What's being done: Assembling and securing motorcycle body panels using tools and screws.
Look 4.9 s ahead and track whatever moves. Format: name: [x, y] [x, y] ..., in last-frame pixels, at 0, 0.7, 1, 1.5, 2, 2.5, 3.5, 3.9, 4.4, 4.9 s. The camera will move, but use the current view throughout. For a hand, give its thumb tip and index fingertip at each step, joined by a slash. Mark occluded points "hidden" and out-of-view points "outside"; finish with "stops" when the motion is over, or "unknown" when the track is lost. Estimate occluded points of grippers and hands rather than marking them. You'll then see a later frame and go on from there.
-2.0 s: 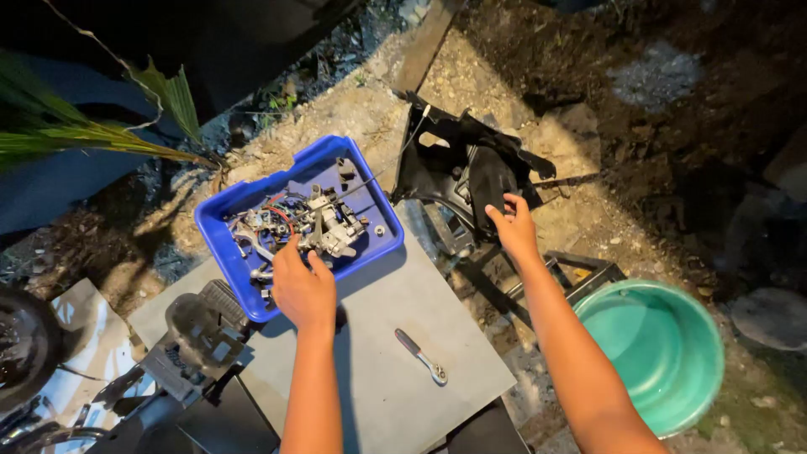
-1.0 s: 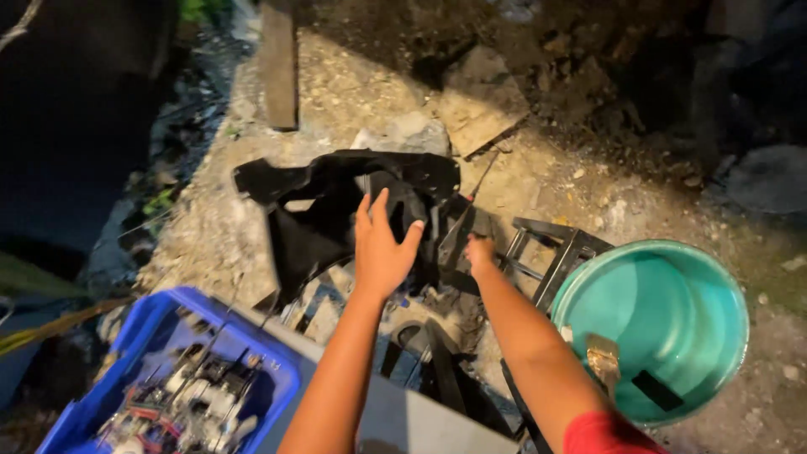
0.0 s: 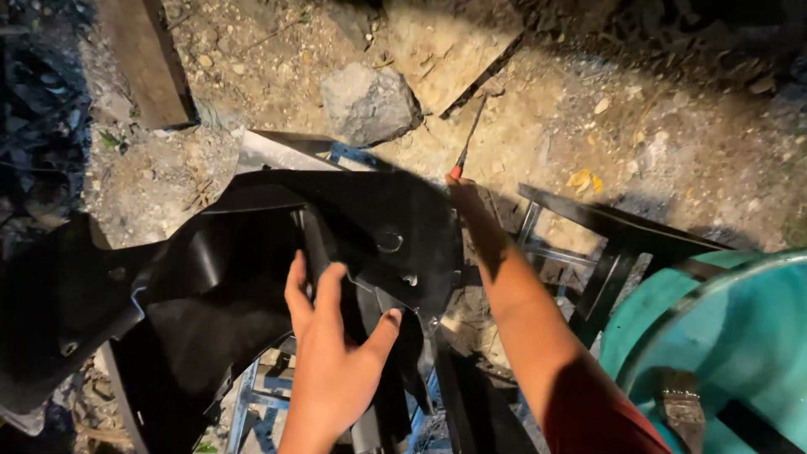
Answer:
large black plastic motorcycle body panel: [271, 290] [323, 300] [376, 311] outside outside outside outside outside outside outside
long screwdriver with red and black handle: [463, 154] [517, 359] outside hidden hidden hidden hidden hidden outside outside
left hand: [393, 317]/[346, 256] [417, 323]/[340, 264] [458, 398]/[384, 311] outside outside outside outside outside outside outside
right hand: [445, 177]/[448, 191] [466, 239]/[441, 219] [500, 278]/[480, 269] outside/[496, 413] outside outside outside outside outside outside

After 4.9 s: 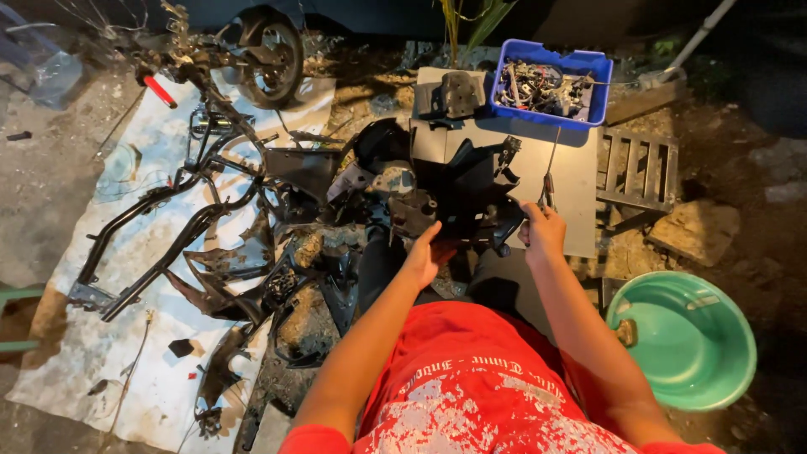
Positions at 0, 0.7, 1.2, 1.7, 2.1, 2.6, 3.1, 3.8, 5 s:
large black plastic motorcycle body panel: [435, 192] [409, 181] [392, 167] [375, 165] [328, 156] [298, 168] [308, 159] [320, 150] [346, 144]
long screwdriver with red and black handle: [549, 174] [535, 183] [491, 189] [488, 189] [511, 194] [511, 194] [511, 194] hidden hidden
small black plastic compartment lid: [423, 79] [423, 79] [423, 79] [423, 79] [423, 79] [380, 47] outside [426, 51] [446, 131]
left hand: [439, 226]/[450, 229] [414, 222]/[419, 222] [398, 212]/[401, 216] [381, 208]/[388, 215] [347, 196]/[353, 198] [324, 207]/[329, 207] [334, 208]/[331, 197] [351, 208]/[351, 191] [366, 204]/[369, 180]
right hand: [525, 201]/[527, 208] [537, 195]/[520, 202] [501, 210]/[507, 208] [500, 211]/[505, 197] [447, 176]/[457, 163] [432, 169]/[444, 174] [473, 164]/[476, 173] [505, 150]/[476, 136] [524, 131]/[488, 125]

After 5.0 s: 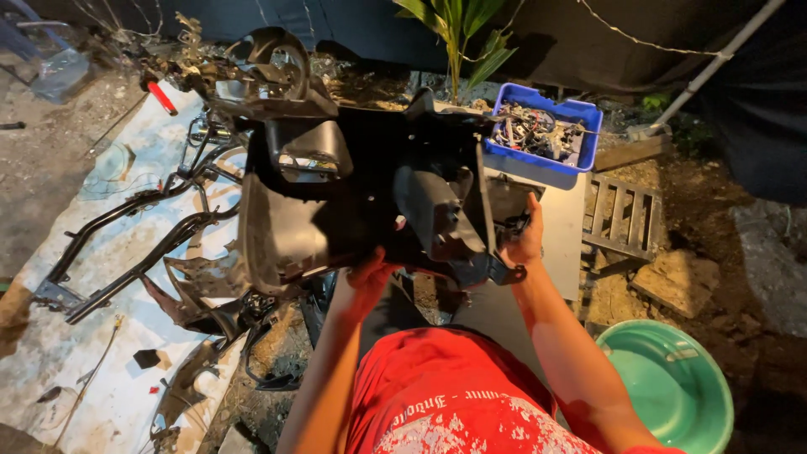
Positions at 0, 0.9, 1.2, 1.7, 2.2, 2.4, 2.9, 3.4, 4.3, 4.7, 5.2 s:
large black plastic motorcycle body panel: [366, 189] [411, 186] [419, 185] [412, 179] [410, 182] [411, 179] [409, 174] [410, 173] [434, 183] stops
small black plastic compartment lid: [508, 204] [467, 239] [470, 237] [466, 229] [467, 231] [469, 229] [460, 226] [461, 226] hidden hidden hidden
left hand: [378, 248]/[383, 225] [420, 239]/[427, 226] [425, 239]/[426, 229] [423, 235]/[430, 227] [433, 240]/[436, 251] [435, 237]/[435, 249] [428, 235]/[429, 236] [429, 231]/[425, 243] [446, 244]/[437, 252] [442, 241]/[439, 242] [441, 240]/[445, 240]
right hand: [533, 193]/[498, 184] [492, 218]/[477, 202] [482, 226]/[473, 220] [475, 217]/[463, 207] [469, 228]/[452, 233] [469, 224]/[461, 226] [466, 225]/[468, 233] [471, 217]/[462, 223] [501, 203]/[477, 198] [535, 278]/[508, 271] [561, 290]/[532, 280]

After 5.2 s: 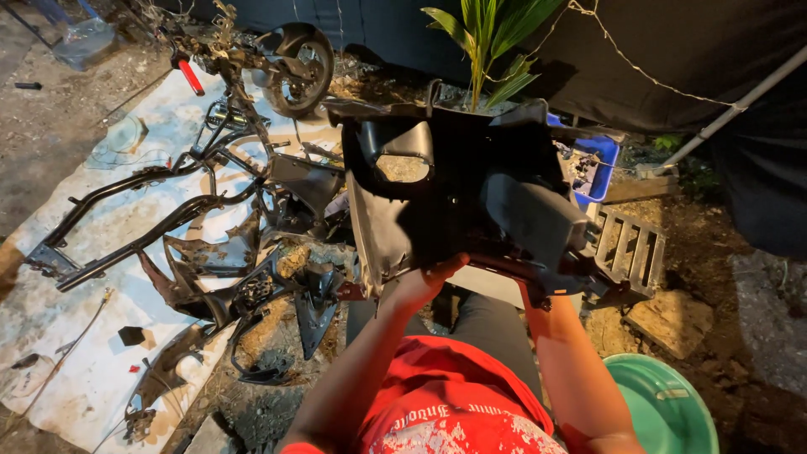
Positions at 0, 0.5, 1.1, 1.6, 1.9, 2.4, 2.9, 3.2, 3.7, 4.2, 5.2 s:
large black plastic motorcycle body panel: [456, 199] [451, 192] [449, 167] [457, 179] [484, 157] [512, 172] [526, 181] [505, 194] [472, 210] [469, 209] [464, 208]
small black plastic compartment lid: hidden hidden [500, 201] [506, 214] [509, 196] [527, 201] [538, 210] [526, 212] [488, 217] stops
left hand: [457, 258]/[460, 258] [454, 260]/[440, 266] [437, 252]/[450, 255] [438, 245]/[454, 254] [449, 242]/[454, 245] [429, 190]/[416, 229] [438, 206]/[434, 186] [427, 230]/[433, 238] [423, 265]/[425, 257] [445, 238]/[443, 245] [442, 234]/[439, 229]
right hand: [573, 322]/[544, 308] [519, 210]/[495, 201] [511, 196]/[545, 148] [520, 217]/[543, 158] [524, 205]/[578, 144] [533, 193]/[580, 186] [543, 202]/[609, 197] [527, 204]/[582, 202] [498, 208]/[543, 211] [501, 210]/[550, 195] [538, 220]/[547, 201]

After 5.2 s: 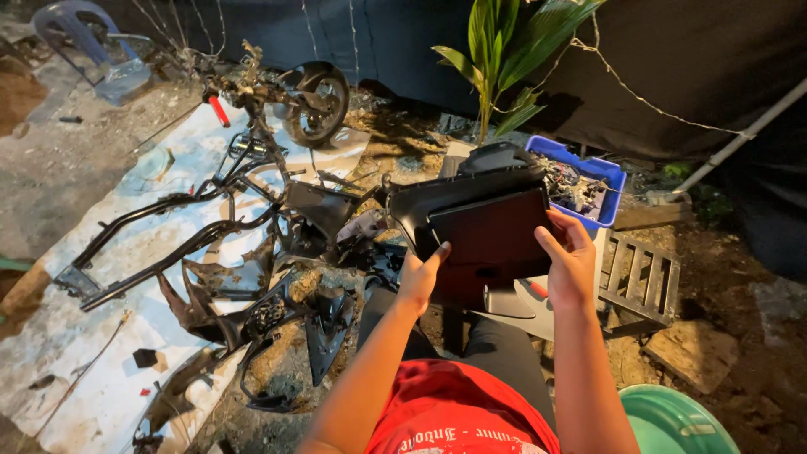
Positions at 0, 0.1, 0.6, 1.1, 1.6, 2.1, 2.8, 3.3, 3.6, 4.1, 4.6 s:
large black plastic motorcycle body panel: [469, 221] [471, 224] [475, 218] [478, 215] [480, 215] [482, 215] [473, 211] [469, 210] [466, 212] [459, 213] [459, 207]
left hand: [448, 245]/[445, 241] [449, 249]/[447, 241] [449, 247]/[440, 232] [453, 242]/[443, 233] [455, 242]/[441, 224] [452, 242]/[434, 248] [438, 239]/[422, 220] [428, 233]/[412, 220] [421, 234]/[414, 222] stops
right hand: [541, 231]/[550, 213] [539, 232]/[549, 215] [545, 225]/[551, 206] [553, 220]/[557, 205] [554, 221]/[559, 205] [554, 222]/[563, 208] [546, 226]/[552, 199] [554, 239]/[548, 199] [545, 232]/[543, 201] [532, 234]/[532, 203] [532, 229]/[537, 210]

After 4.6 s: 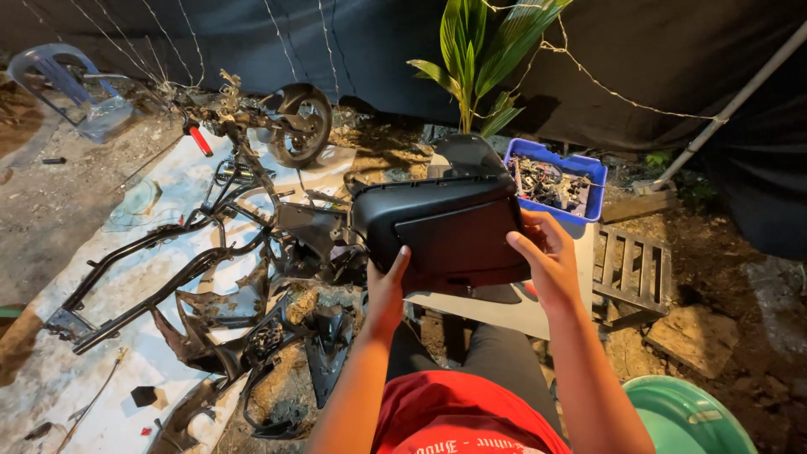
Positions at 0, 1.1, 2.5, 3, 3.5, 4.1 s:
large black plastic motorcycle body panel: [439, 221] [456, 213] [452, 193] [444, 196] [443, 193] [427, 202]
small black plastic compartment lid: [456, 237] [480, 239] [478, 228] [473, 227] [470, 228] [451, 227]
left hand: [403, 250]/[394, 237] [428, 252]/[424, 248] [436, 244]/[427, 241] [425, 245]/[416, 240] [424, 247]/[417, 252] [399, 243]/[384, 229]
right hand: [510, 236]/[513, 217] [538, 232]/[539, 213] [522, 235]/[528, 213] [519, 225]/[524, 207] [525, 223]/[532, 210] [512, 220]/[510, 199]

